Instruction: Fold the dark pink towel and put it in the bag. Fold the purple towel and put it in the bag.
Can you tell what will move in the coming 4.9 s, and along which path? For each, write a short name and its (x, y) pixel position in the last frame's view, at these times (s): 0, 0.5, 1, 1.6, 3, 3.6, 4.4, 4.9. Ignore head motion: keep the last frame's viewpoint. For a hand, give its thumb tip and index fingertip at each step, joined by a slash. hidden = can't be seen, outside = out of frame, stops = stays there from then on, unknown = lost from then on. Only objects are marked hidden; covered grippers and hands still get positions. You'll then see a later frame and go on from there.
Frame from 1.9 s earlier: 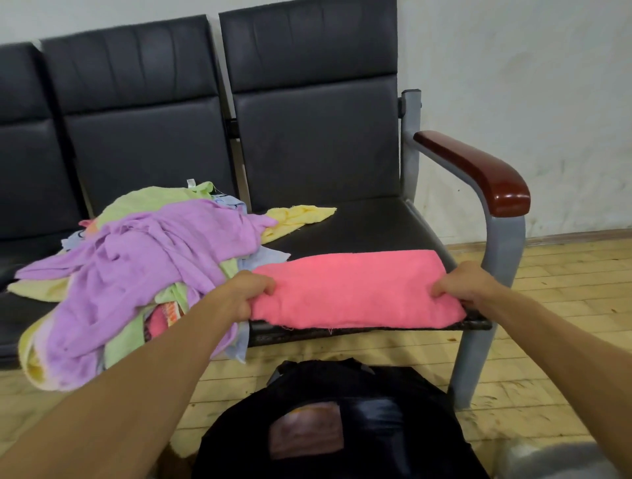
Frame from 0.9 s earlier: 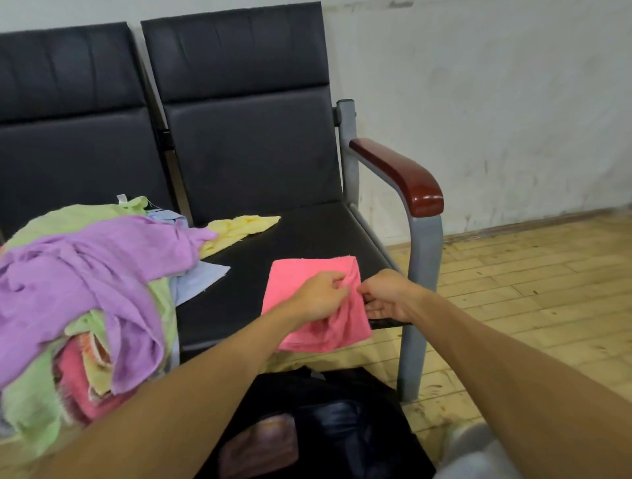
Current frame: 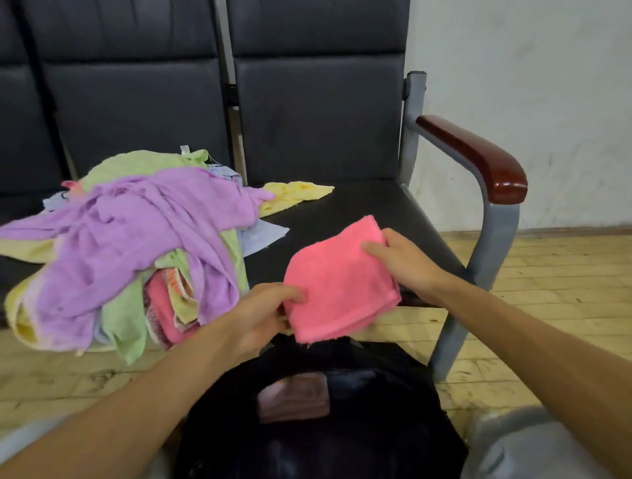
dark pink towel: (341, 281) (324, 307) (324, 294) (326, 324) (351, 397) (347, 393) (350, 400) (350, 400)
left hand: (309, 302)/(311, 297) (283, 306)/(289, 299) (269, 287)/(275, 268) (287, 326)/(280, 302) (323, 395)/(320, 389) (318, 387)/(323, 390) (213, 288)/(226, 283) (128, 268)/(139, 257)
right hand: (363, 242)/(361, 245) (353, 259)/(339, 260) (364, 282)/(349, 263) (360, 306)/(364, 300) (378, 391)/(383, 393) (384, 396)/(385, 402) (286, 271)/(279, 272) (204, 263)/(215, 255)

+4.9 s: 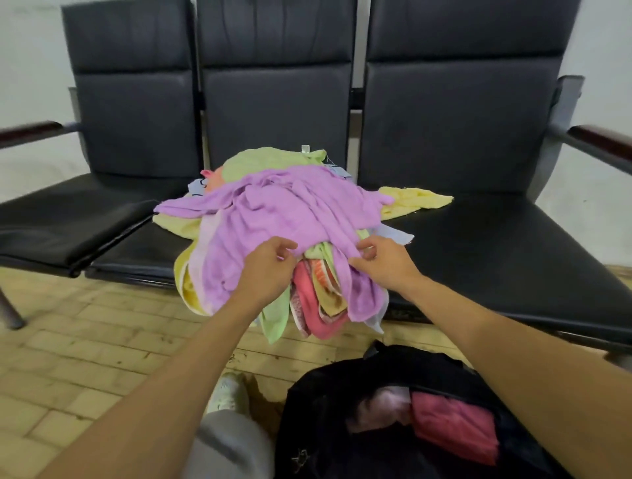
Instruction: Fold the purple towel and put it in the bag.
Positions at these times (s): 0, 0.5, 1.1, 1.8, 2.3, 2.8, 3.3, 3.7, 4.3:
purple towel: (291, 212) (360, 222) (393, 257) (315, 271) (341, 282) (414, 342) (391, 328) (445, 334) (575, 387)
left hand: (290, 255)/(296, 245) (361, 255)/(365, 246) (353, 258)/(350, 261) (294, 266)/(297, 269) (301, 262)/(295, 263) (313, 292)/(318, 290) (346, 300)/(342, 292) (385, 304)/(384, 299) (405, 290)/(418, 303)
right hand: (350, 260)/(356, 253) (439, 231)/(429, 236) (451, 302)/(472, 318) (332, 257)/(353, 238) (395, 245)/(407, 249) (440, 309)/(434, 307) (417, 311)/(409, 314) (479, 268)/(464, 260) (630, 284)/(627, 284)

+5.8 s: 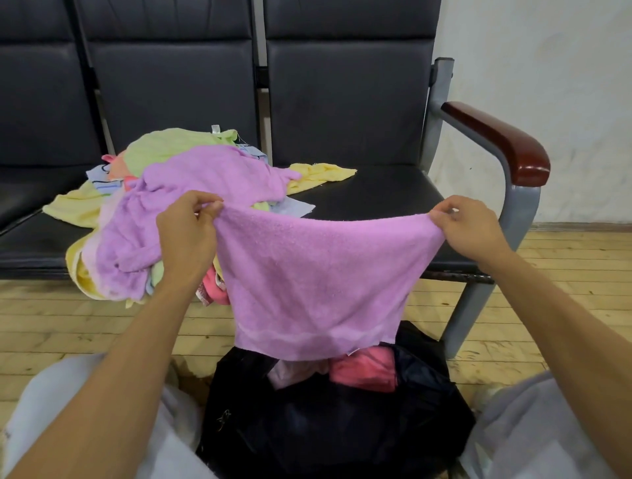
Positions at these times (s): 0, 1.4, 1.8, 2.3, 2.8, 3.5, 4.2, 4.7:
purple towel: (321, 281) (341, 280) (372, 247) (368, 231) (371, 250) (372, 232) (370, 234) (376, 237)
left hand: (213, 201)/(217, 196) (232, 209)/(235, 211) (277, 166)/(281, 168) (293, 133)/(293, 137) (302, 215)/(306, 216) (302, 212)/(309, 210) (298, 234)/(291, 234) (310, 241)/(296, 233)
right hand: (434, 208)/(431, 211) (450, 202)/(445, 201) (479, 156)/(471, 159) (452, 141)/(449, 140) (443, 220)/(438, 225) (444, 204)/(439, 205) (449, 235)/(453, 235) (439, 250)/(452, 245)

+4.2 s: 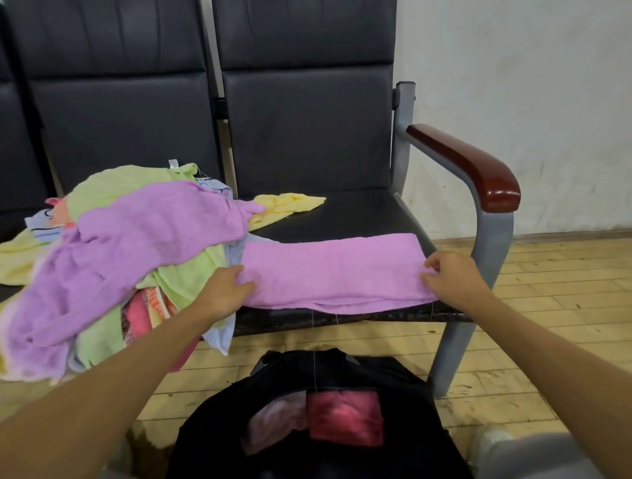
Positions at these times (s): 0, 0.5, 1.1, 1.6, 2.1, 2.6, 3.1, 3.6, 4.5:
purple towel: (336, 275) (343, 278) (337, 286) (369, 287) (377, 295) (368, 289) (316, 288) (290, 329) (295, 324)
left hand: (254, 281)/(249, 279) (269, 287)/(256, 276) (246, 253)/(249, 257) (353, 227)/(359, 240) (379, 256)/(390, 254) (332, 282)/(325, 279) (265, 293)/(267, 294) (256, 303)/(260, 304) (240, 305)/(249, 288)
right hand: (422, 270)/(426, 269) (413, 288)/(425, 282) (412, 273)/(416, 280) (420, 279)/(418, 279) (419, 263)/(415, 281) (394, 262)/(402, 274) (320, 234)/(316, 239) (324, 264)/(317, 281) (341, 316)/(329, 316)

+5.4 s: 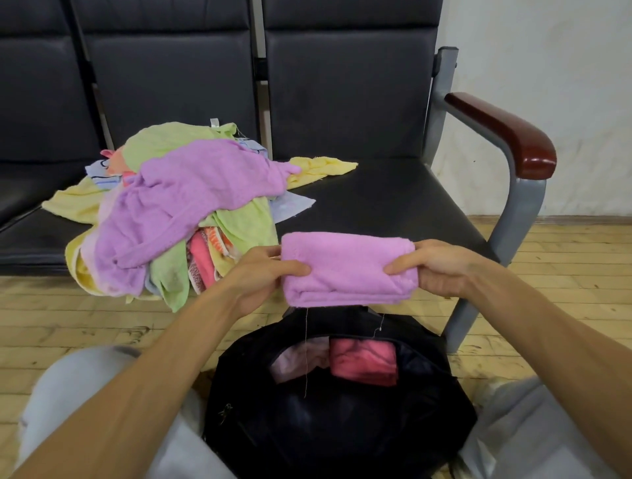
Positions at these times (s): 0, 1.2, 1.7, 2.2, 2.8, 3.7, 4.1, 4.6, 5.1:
purple towel: (348, 269) (299, 397) stops
purple towel: (180, 196) (180, 196) (180, 196) (180, 196) (197, 193) (253, 222) (332, 256) (327, 264) (332, 282)
right hand: (383, 274)/(373, 262) (319, 396)/(325, 395) (335, 364)/(332, 368) (302, 258)/(296, 262) (229, 236)/(222, 233) (308, 208)/(300, 194) (378, 229)/(363, 217) (391, 232)/(376, 227) (399, 249)/(408, 262)

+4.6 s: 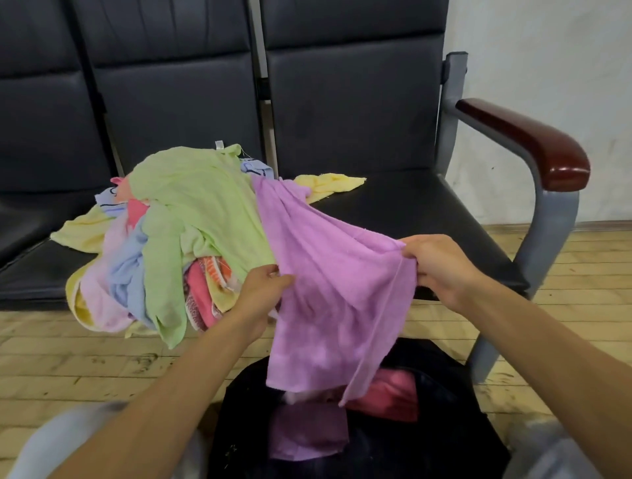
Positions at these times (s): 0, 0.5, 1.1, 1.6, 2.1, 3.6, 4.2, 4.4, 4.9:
purple towel: (336, 286) (341, 311) (331, 288) (342, 300) (335, 298) (336, 287) (336, 312) (333, 309) (333, 292)
left hand: (291, 279)/(294, 280) (267, 282)/(272, 283) (238, 251)/(246, 257) (229, 248)/(232, 220) (219, 238)/(225, 241) (207, 222)/(216, 223) (201, 223)/(207, 221) (200, 223)/(205, 215) (205, 226)/(210, 211)
right hand: (400, 258)/(384, 253) (410, 277)/(421, 291) (467, 221)/(462, 216) (470, 205)/(455, 200) (448, 212)/(448, 223) (462, 204)/(457, 210) (459, 206)/(458, 207) (456, 208)/(460, 204) (464, 213)/(472, 208)

